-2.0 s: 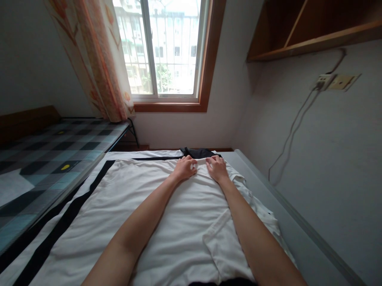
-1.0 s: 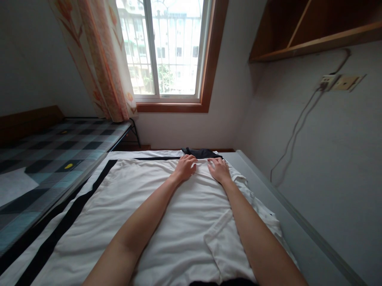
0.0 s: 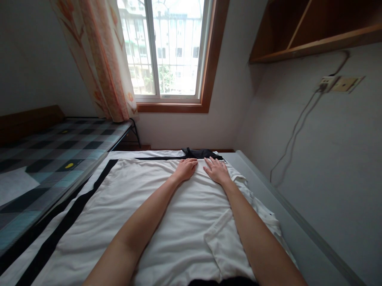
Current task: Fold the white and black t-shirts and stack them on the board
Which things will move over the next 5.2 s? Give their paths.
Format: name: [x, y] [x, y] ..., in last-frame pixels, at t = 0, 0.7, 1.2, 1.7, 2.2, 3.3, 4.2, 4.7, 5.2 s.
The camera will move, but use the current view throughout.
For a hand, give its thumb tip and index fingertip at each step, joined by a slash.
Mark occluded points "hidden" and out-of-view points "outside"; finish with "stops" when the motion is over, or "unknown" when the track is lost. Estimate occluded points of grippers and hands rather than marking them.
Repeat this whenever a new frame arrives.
white t-shirt: [178, 216] [177, 216] [178, 217] [178, 217] [178, 215] [168, 209] [171, 210] stops
left hand: [196, 165]/[200, 163] [195, 164]/[198, 163] [196, 165]/[198, 163] [196, 165]/[198, 163] [195, 164]/[199, 162] [131, 180]/[129, 170] [131, 177]/[130, 168] [126, 177]/[126, 170] [131, 184]/[121, 173]

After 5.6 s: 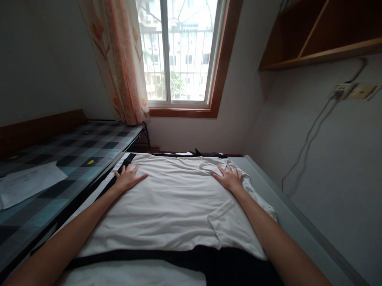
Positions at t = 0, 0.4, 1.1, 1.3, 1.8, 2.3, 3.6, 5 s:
white t-shirt: [181, 196] [180, 190] [181, 190] [181, 191] [180, 189] [180, 189] [179, 193] [185, 177]
left hand: [147, 174]/[138, 165] [146, 168]/[140, 162] [140, 167]/[138, 163] [140, 167]/[138, 163] [140, 167]/[138, 163] [138, 169]/[138, 165] [93, 236]/[97, 231] unknown

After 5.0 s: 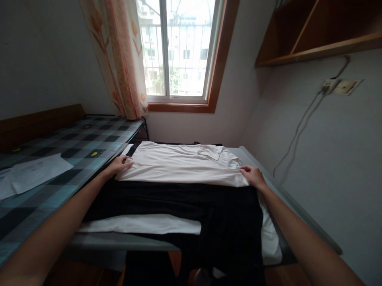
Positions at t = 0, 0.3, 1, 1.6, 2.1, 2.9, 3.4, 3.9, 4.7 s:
right hand: [240, 170]/[239, 170] [239, 170]/[239, 170] [219, 180]/[218, 170] [227, 160]/[226, 157] [224, 151]/[222, 148] [223, 149]/[221, 148] [225, 147]/[225, 147] [239, 167]/[236, 167] [242, 166]/[239, 166]

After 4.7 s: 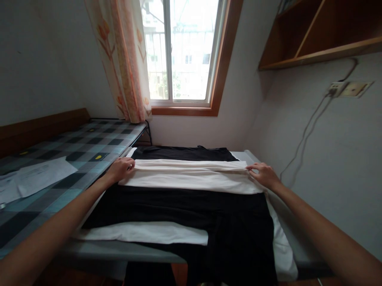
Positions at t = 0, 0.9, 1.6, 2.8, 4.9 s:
left hand: [133, 168]/[134, 169] [166, 171]/[168, 172] [131, 162]/[132, 164] [142, 154]/[140, 153] unknown
right hand: [248, 171]/[245, 171] [236, 176]/[235, 176] [221, 165]/[222, 165] [209, 167]/[210, 162] [237, 167]/[235, 162]

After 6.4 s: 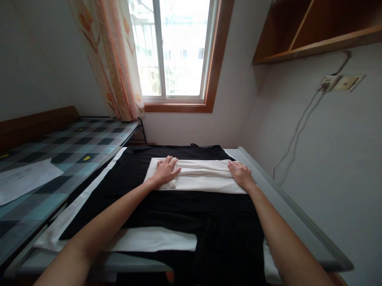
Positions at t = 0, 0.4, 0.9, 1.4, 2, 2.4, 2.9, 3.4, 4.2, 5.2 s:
white t-shirt: [200, 175] [198, 175] [197, 175] [197, 175] [200, 175] [200, 175] [200, 175] [200, 175] [200, 175] [184, 174]
left hand: [179, 167]/[178, 161] [178, 170]/[177, 164] [175, 168]/[179, 167] [177, 166]/[180, 166] [181, 177]/[179, 164] [180, 177]/[182, 170] [179, 169]/[177, 168] stops
right hand: [229, 165]/[227, 162] [226, 164]/[226, 160] [209, 172]/[208, 166] [211, 171]/[209, 167] [233, 167]/[240, 170] [232, 167]/[236, 168] [232, 166]/[233, 161] [232, 164]/[235, 163] [232, 167]/[236, 168] [192, 170]/[192, 162]

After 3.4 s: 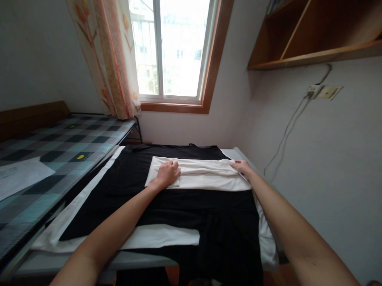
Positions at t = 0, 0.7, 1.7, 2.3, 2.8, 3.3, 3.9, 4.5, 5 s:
white t-shirt: [199, 174] [199, 174] [184, 173] stops
left hand: [179, 169]/[177, 167] [179, 168]/[178, 168] [179, 169]/[178, 167] [180, 171]/[179, 164] [178, 168]/[179, 163] [176, 162]/[178, 160] [177, 166]/[180, 162] [169, 160]/[168, 157] [160, 161]/[154, 165]
right hand: [229, 164]/[231, 162] [229, 167]/[233, 167] [192, 169]/[192, 162] [182, 171]/[181, 166] [181, 169]/[184, 165] [179, 162]/[182, 161] [180, 165]/[181, 159] [196, 164]/[198, 157] [203, 168]/[208, 170]

